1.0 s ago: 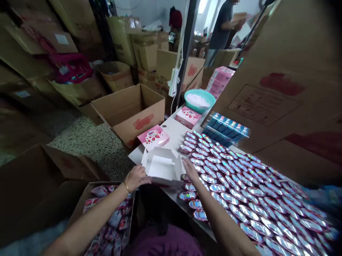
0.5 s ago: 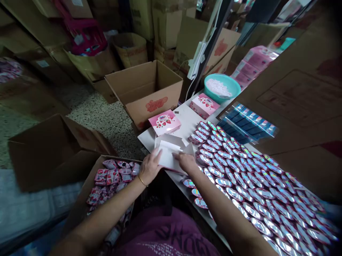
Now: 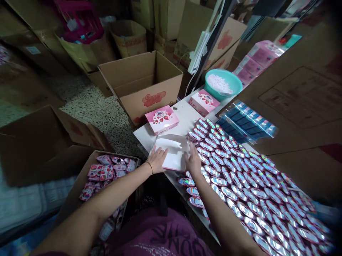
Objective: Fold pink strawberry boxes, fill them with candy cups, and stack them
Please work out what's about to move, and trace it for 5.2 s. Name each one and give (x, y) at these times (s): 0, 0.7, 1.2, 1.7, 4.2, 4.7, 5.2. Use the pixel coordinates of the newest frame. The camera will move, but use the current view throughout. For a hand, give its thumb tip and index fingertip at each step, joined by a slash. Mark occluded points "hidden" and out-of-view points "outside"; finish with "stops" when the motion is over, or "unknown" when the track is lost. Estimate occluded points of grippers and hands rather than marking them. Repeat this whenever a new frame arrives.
pink strawberry box with white interior: (171, 153) (170, 153) (171, 153) (173, 152) (156, 161) (158, 149) (160, 149)
bunch of foil-lidded candy cups: hidden hidden hidden hidden (199, 169) (194, 166) (188, 165)
left hand: (167, 169)/(167, 150) (169, 171)/(171, 154) (169, 169)/(169, 155) (161, 155)/(164, 148) unknown
right hand: (188, 153)/(194, 141) (182, 165)/(176, 154) (179, 151)/(183, 141) unknown

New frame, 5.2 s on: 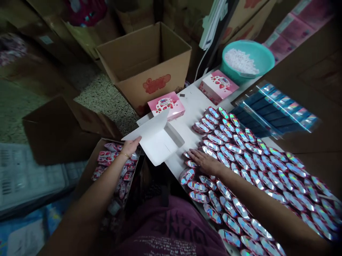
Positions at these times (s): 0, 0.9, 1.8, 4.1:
bunch of foil-lidded candy cups: (190, 159) (164, 131) stops
bunch of foil-lidded candy cups: (198, 192) (198, 192) (196, 189) (173, 142)
bunch of foil-lidded candy cups: (187, 176) (187, 176) (187, 176) (186, 163)
right hand: (199, 167)/(188, 153) (177, 148)/(168, 140) (195, 195)/(190, 179) (180, 175)/(179, 167)

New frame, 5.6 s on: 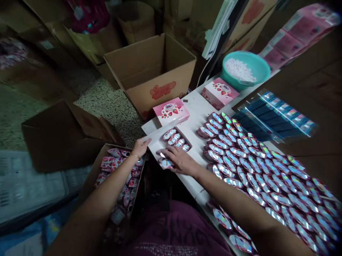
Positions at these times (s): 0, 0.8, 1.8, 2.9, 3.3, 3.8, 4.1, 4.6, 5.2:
pink strawberry box with white interior: (169, 144) (169, 146) (169, 147) (175, 145) (177, 148) (178, 148) (178, 147) (179, 147) (179, 152)
bunch of foil-lidded candy cups: (165, 159) (159, 144) (159, 144) (159, 144) (159, 144) (159, 144) (159, 144) (159, 144) hidden
bunch of foil-lidded candy cups: (205, 132) (205, 131) (198, 137) (169, 157) (171, 155) (171, 155) (171, 155) (171, 155) hidden
left hand: (151, 139)/(152, 140) (153, 138)/(153, 136) (152, 139)/(153, 139) (163, 132)/(163, 131) (159, 141)/(155, 135) (161, 144)/(161, 139) (159, 142)/(159, 136) (166, 142)/(166, 139) (162, 143)/(169, 139)
right hand: (171, 170)/(162, 152) (203, 133)/(213, 126) (194, 136)/(198, 124) (170, 164)/(159, 154) (198, 146)/(198, 137) (172, 164)/(168, 160) (198, 147)/(196, 140) (192, 144)/(189, 143) (194, 137)/(185, 136)

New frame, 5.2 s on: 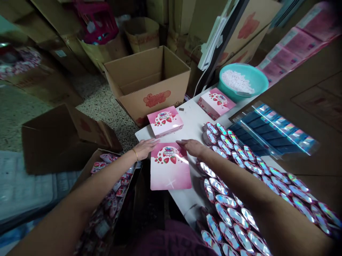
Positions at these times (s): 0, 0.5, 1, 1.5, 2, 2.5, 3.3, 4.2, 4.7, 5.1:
pink strawberry box with white interior: (170, 162) (170, 164) (169, 157) (171, 158) (170, 158) (170, 159) (171, 159) (170, 158) (171, 157) (170, 154)
left hand: (152, 152)/(160, 148) (162, 179)/(164, 153) (164, 173)/(167, 157) (152, 173)/(150, 175) (152, 173)/(151, 174) (152, 175)/(152, 175) (153, 176)/(152, 176) (160, 174)/(165, 164) (165, 174)/(166, 160) (164, 174)/(165, 160)
right hand: (186, 148)/(177, 146) (177, 182)/(172, 156) (179, 171)/(172, 160) (189, 170)/(190, 173) (189, 171)/(189, 173) (190, 172)/(188, 175) (189, 175)/(188, 177) (183, 172)/(174, 164) (177, 172)/(170, 162) (175, 174)/(169, 163)

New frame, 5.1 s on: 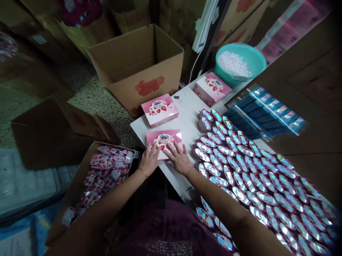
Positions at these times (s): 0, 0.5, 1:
pink strawberry box with white interior: (165, 144) (164, 147) (161, 128)
left hand: (160, 163)/(160, 150) (154, 149)/(150, 143) (148, 136)/(145, 131)
right hand: (170, 162)/(164, 152) (176, 158)/(183, 146) (183, 134)/(183, 122)

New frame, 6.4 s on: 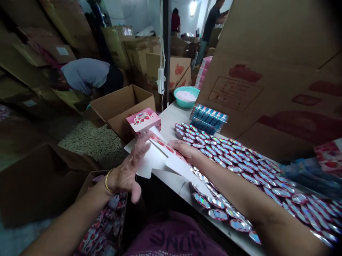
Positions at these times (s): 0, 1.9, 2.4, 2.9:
pink strawberry box blank: (165, 155) (156, 207) (144, 184) (151, 160)
left hand: (144, 202)/(149, 145) (127, 229)/(138, 217) (119, 193)/(124, 176) unknown

